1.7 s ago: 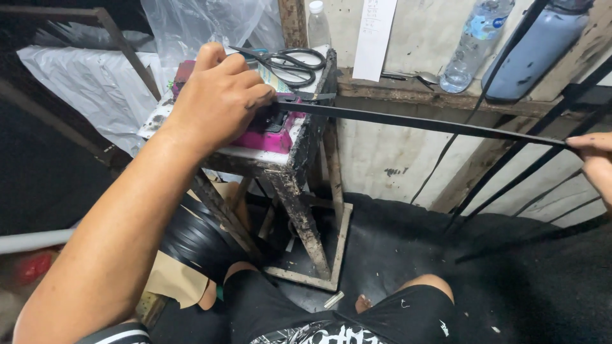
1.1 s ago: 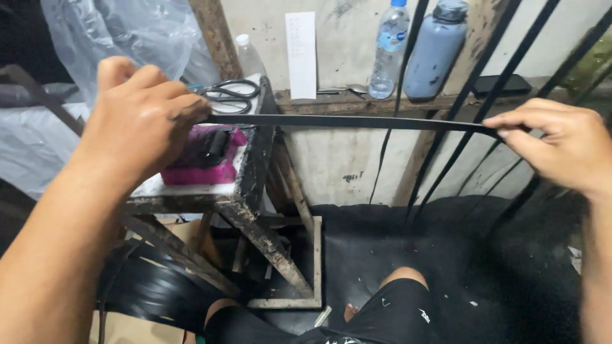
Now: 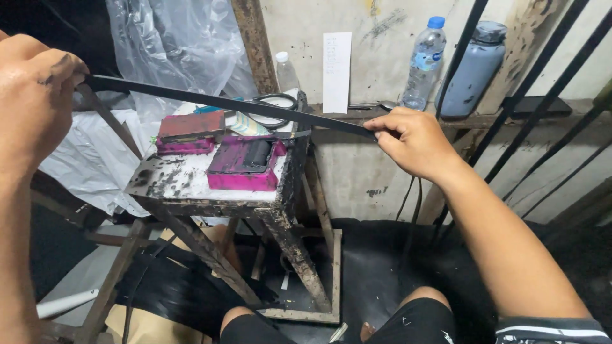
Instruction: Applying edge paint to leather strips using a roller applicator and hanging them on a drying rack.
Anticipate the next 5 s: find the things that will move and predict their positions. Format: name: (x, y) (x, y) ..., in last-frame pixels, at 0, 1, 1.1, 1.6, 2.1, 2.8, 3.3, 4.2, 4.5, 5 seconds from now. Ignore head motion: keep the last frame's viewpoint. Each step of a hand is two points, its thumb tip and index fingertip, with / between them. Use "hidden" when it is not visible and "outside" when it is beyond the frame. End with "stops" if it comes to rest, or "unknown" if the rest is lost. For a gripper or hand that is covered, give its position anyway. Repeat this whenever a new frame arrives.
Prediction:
black leather strip: (244, 106) (213, 69) (213, 70) (217, 72) (216, 71) (203, 77) (169, 116) (179, 152) (212, 151) (267, 149)
left hand: (74, 63)/(83, 77) (41, 23)/(70, 36) (49, 24)/(75, 47) (46, 41)/(80, 53) (68, 43)/(39, 19) (45, 57)/(63, 64) (12, 97)/(19, 117) (41, 147)/(31, 172) (63, 143)/(70, 163) (108, 146)/(125, 152)
right hand: (383, 133)/(366, 126) (329, 94)/(317, 89) (328, 94)/(316, 89) (326, 91)/(315, 86) (325, 90)/(314, 85) (329, 92)/(315, 85) (296, 126)/(280, 117) (291, 152)/(276, 141) (325, 152)/(308, 144) (382, 153)/(365, 147)

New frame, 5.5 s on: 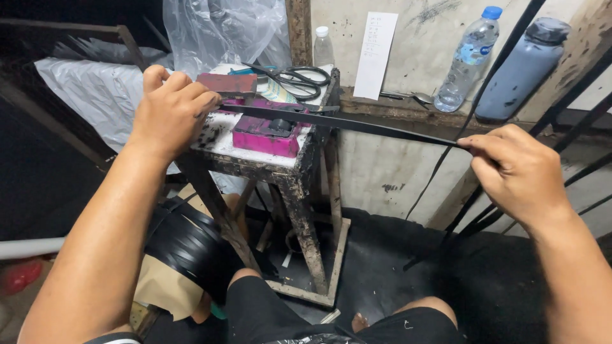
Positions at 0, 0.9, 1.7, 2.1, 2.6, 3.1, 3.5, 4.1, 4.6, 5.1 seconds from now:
black leather strip: (349, 124) (468, 148) (480, 133) (473, 105) (399, 81) (440, 146) (424, 128) (384, 121) (239, 112) outside
left hand: (195, 93)/(210, 106) (318, 121)/(311, 131) (303, 157)/(309, 158) (278, 167)/(280, 167) (226, 173)/(233, 168) (181, 180)/(184, 173) (171, 174)/(178, 164) (124, 174)/(130, 166) (1, 190)/(22, 183) outside
right hand: (481, 152)/(462, 142) outside (608, 164)/(592, 156) (550, 160)/(541, 153) (477, 159)/(472, 149) (445, 160)/(440, 149) (432, 158)/(428, 147) (400, 176)/(398, 164) (305, 224)/(301, 208) (161, 224)/(151, 214)

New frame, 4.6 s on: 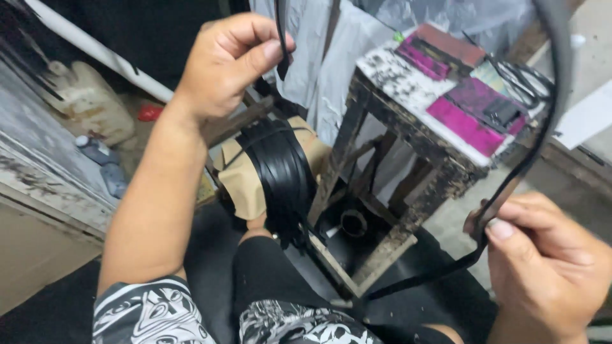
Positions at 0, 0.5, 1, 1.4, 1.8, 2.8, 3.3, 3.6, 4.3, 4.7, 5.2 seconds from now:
black leather strip: (559, 86) outside outside outside outside outside outside outside outside outside outside
left hand: (281, 44)/(287, 46) (157, 34)/(166, 29) outside outside outside outside outside outside outside outside unknown
right hand: (494, 230)/(504, 213) (337, 143)/(335, 130) (164, 73)/(160, 76) (68, 35)/(72, 41) outside outside outside outside outside outside outside

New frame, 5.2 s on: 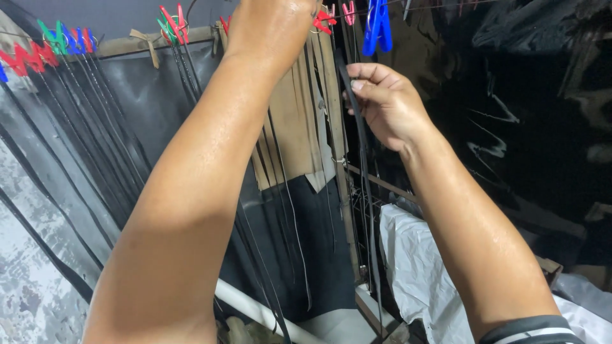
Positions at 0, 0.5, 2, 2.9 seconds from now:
black leather strip: (368, 201) (375, 194) (362, 240) (338, 234)
left hand: (296, 13)/(293, 0) (225, 124)/(220, 120) (325, 230)/(330, 222) (343, 290)/(346, 286)
right hand: (352, 85)/(348, 70) (351, 70)/(344, 55) (370, 150)/(359, 152) outside/(473, 339)

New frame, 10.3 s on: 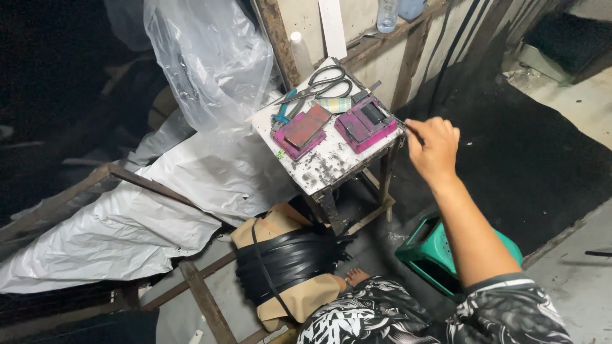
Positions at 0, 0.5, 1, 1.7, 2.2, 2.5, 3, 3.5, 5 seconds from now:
thin metal stick: (399, 121) (390, 113) (327, 158) outside outside outside outside outside outside
right hand: (410, 131)/(407, 124) (399, 105)/(401, 109) (349, 158)/(341, 151) outside outside outside outside outside outside

